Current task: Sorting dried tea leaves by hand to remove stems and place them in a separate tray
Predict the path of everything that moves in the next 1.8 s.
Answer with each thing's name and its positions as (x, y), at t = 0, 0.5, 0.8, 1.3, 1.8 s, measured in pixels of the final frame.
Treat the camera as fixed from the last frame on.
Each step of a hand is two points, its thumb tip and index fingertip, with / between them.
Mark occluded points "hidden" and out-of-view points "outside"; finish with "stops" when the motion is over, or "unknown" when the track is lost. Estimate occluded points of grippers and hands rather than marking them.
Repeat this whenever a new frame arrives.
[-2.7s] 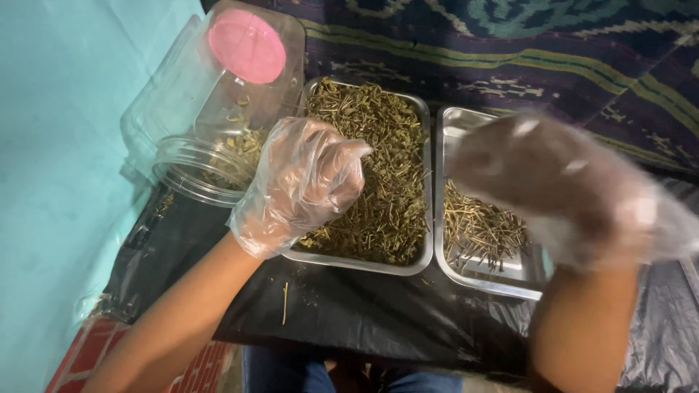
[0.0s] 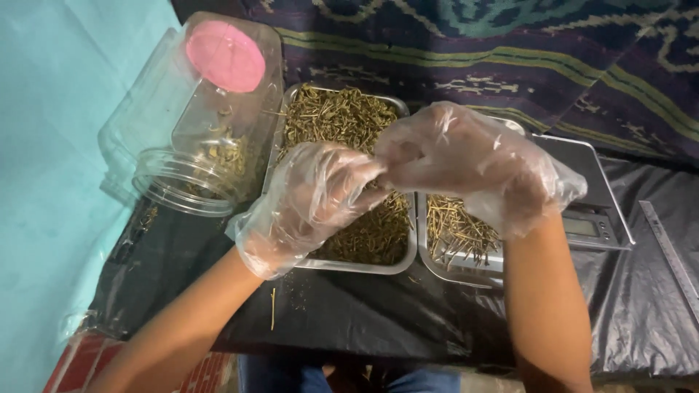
dried tea leaf piece: (379, 178) (275, 222) (223, 198) hidden hidden
thin dried tea stem: (386, 171) (428, 122) (448, 112) (420, 124) hidden
left hand: (386, 183)/(376, 160) (269, 225)/(264, 222) (217, 203)/(203, 202) (270, 227)/(273, 223) (336, 140)/(347, 116)
right hand: (536, 191)/(445, 197) (437, 127)/(441, 159) (454, 116)/(450, 135) (414, 127)/(402, 118) (375, 185)/(356, 149)

